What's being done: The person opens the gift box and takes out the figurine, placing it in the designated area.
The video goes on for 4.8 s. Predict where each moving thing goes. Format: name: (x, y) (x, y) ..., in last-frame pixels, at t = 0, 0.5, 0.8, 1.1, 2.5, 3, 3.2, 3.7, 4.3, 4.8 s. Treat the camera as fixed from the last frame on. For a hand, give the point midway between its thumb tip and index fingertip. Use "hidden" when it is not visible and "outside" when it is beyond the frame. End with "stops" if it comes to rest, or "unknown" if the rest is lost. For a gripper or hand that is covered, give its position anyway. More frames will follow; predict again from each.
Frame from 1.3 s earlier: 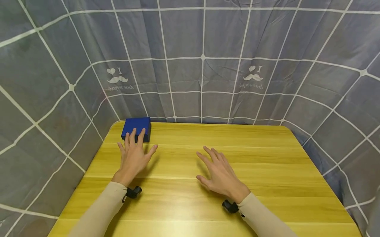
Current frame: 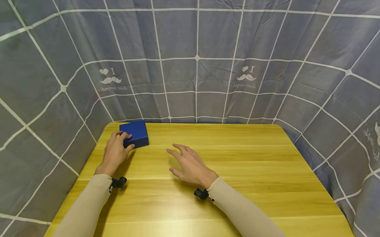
blue gift box lid: (134, 131) (137, 134) (140, 137) (143, 139) (160, 147) (165, 151) (168, 152) (174, 155) (183, 159) (190, 161)
blue gift box base: (135, 140) (138, 143) (142, 145) (145, 148) (161, 156) (166, 160) (168, 161) (175, 164) (184, 167) (190, 169)
left hand: (130, 140) (132, 143) (134, 145) (137, 148) (151, 155) (158, 161) (160, 161) (166, 165) (175, 168) (181, 171)
right hand: (165, 159) (155, 154) (152, 153) (150, 152) (166, 156) (172, 160) (175, 162) (181, 166) (190, 170) (198, 173)

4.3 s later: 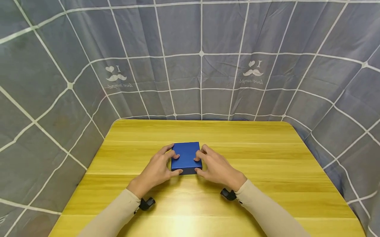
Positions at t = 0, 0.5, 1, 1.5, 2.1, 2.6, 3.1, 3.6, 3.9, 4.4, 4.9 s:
blue gift box lid: (186, 155) (193, 158) (197, 160) (202, 161) (207, 162) (207, 162) (207, 162) (207, 163) (207, 161) (207, 158) (202, 153)
blue gift box base: (187, 164) (193, 166) (198, 168) (202, 169) (207, 170) stops
left hand: (178, 165) (185, 167) (190, 170) (194, 171) (199, 172) (197, 168) (196, 164) (196, 165) (196, 164) (196, 161) (192, 157)
right hand: (193, 167) (201, 171) (207, 173) (210, 174) (214, 175) (213, 167) (212, 165) (212, 165) (212, 164) (212, 161) (208, 153)

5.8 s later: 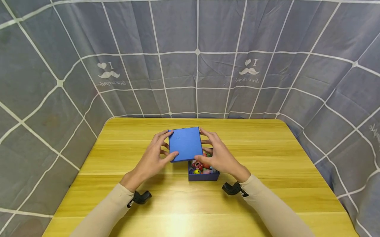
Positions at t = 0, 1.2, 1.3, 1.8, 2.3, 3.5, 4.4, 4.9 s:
blue gift box lid: (185, 144) (167, 137) (167, 138) (164, 141) (163, 143) (164, 148) stops
left hand: (174, 143) (154, 136) (154, 136) (152, 140) (150, 143) (149, 152) (164, 155) (177, 156)
right hand: (195, 143) (179, 143) (178, 142) (175, 145) (174, 148) (172, 158) (181, 157) (187, 158)

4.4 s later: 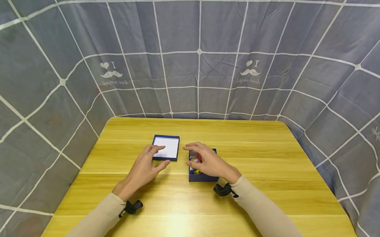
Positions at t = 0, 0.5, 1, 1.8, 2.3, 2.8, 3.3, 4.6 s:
left hand: (165, 155) (178, 156) (188, 159) (194, 161) unknown
right hand: (182, 156) (188, 158) (195, 157) (199, 158) stops

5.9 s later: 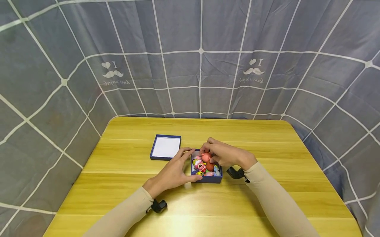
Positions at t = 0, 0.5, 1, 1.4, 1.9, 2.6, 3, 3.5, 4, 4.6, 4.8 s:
pink pig figurine in green: (207, 157) (207, 157) (208, 156) (208, 156) (207, 154) (209, 150) (212, 145) (219, 141) (225, 142) (230, 142) (230, 142)
right hand: (203, 157) (203, 156) (205, 156) (206, 154) (204, 152) (206, 145) (208, 142) (216, 139) (221, 140) (226, 139) (225, 139)

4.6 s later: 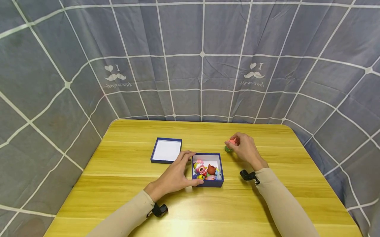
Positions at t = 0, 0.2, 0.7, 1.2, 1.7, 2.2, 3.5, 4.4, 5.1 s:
right hand: (227, 142) (226, 142) (226, 141) (227, 139) (221, 143) (212, 151) (195, 167) stops

